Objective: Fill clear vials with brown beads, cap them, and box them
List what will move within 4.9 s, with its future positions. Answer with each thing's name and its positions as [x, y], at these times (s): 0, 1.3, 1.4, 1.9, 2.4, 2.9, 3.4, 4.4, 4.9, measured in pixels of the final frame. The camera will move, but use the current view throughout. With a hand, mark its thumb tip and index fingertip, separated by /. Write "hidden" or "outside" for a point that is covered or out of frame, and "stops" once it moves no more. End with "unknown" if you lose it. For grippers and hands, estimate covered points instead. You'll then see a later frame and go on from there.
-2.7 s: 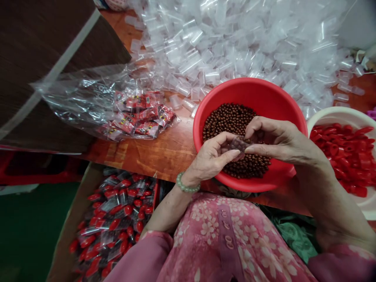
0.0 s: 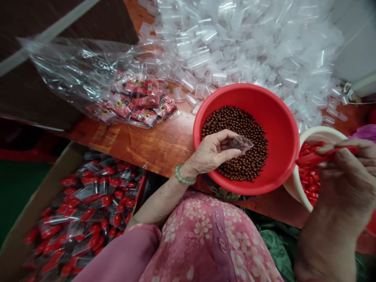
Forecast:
clear plastic vial: [241, 144] [233, 144] [232, 143] [232, 144] [230, 145] [231, 144] [232, 142] [232, 141] [235, 140]
red plastic cap: [329, 154] [253, 144] [252, 142] [251, 140] [242, 138] [242, 139] [239, 135] stops
left hand: [245, 154]/[242, 144] [242, 152]/[243, 146] [242, 150]/[243, 145] [243, 151]/[244, 145] [243, 151]/[244, 149] [242, 149]/[244, 148] [242, 147]/[236, 151] [242, 145]/[239, 149] [243, 147]/[243, 146]
right hand: [325, 145]/[332, 142] [245, 150]/[248, 133] [246, 149]/[247, 135] [243, 147]/[252, 128] [238, 146]/[244, 135] [228, 157]/[239, 130] [225, 153]/[236, 125] [226, 151]/[236, 125] unknown

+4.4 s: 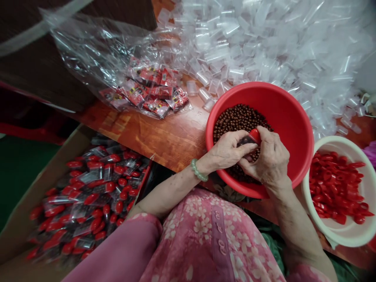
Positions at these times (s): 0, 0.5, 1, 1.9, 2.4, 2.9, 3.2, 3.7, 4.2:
clear plastic vial: [247, 141] [249, 141] [85, 182] hidden hidden hidden hidden hidden hidden
red plastic cap: [255, 136] [256, 135] [91, 170] hidden hidden hidden hidden hidden hidden
clear plastic vial: hidden hidden hidden hidden [228, 118] [245, 170] [243, 158] [239, 146] [235, 135]
left hand: [258, 147]/[253, 150] [257, 148]/[257, 148] [102, 173]/[97, 170] unknown

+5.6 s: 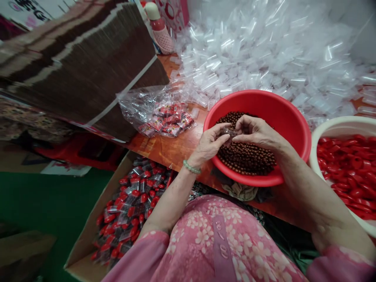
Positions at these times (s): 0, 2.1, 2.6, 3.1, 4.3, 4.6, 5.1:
red plastic cap: hidden hidden hidden [364, 151] [240, 135] [242, 137] [251, 132]
left hand: [232, 137]/[233, 125] [230, 142]/[232, 127] [228, 146]/[233, 124] [231, 143]/[236, 128] [237, 148]/[242, 134] stops

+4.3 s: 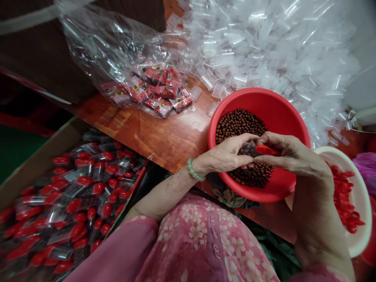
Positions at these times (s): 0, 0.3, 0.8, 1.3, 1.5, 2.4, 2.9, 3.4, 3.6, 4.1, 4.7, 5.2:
clear plastic vial: [248, 149] [248, 150] [249, 149] [249, 145] [247, 144] [247, 147] [245, 142] [247, 144] [248, 145] [246, 149] [246, 150] [248, 144]
red plastic cap: [266, 150] [266, 152] [277, 149] [273, 136] [267, 136] [268, 139] [264, 144] [273, 148] [272, 138] [258, 142] [255, 145] [253, 137]
left hand: [256, 164]/[264, 146] [257, 164]/[265, 150] [257, 161]/[265, 146] [264, 155]/[256, 147] [267, 156]/[253, 145] [259, 154]/[254, 144] [269, 148]/[253, 143] [264, 154]/[255, 147] [261, 156]/[258, 150] [260, 158]/[252, 158] [257, 157]/[252, 157] [269, 147]/[256, 150]
right hand: [254, 159]/[258, 156] [254, 164]/[254, 157] [264, 158]/[264, 145] [277, 124]/[276, 116] [279, 121]/[274, 117] [280, 127]/[279, 125] [265, 150]/[268, 135] [268, 154]/[273, 135] [267, 146]/[278, 125] [257, 153]/[260, 138] [253, 157]/[251, 140] [238, 155]/[253, 125]

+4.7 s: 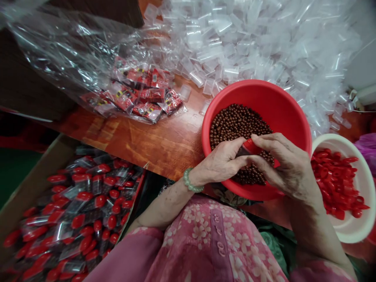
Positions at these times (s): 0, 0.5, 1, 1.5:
red plastic cap: [251, 146] [249, 137] [248, 140] [247, 135]
left hand: [255, 158]/[250, 158] [267, 148]/[253, 150] [261, 151]/[259, 154] [263, 145]/[253, 147]
right hand: [250, 160]/[247, 142] [235, 157]/[248, 126] [230, 163]/[245, 130] [235, 157]/[253, 122]

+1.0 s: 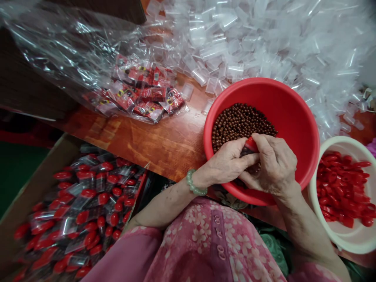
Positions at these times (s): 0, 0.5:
left hand: [266, 156]/[263, 158] [268, 149]/[256, 151]
right hand: [232, 166]/[249, 133] [237, 160]/[258, 125]

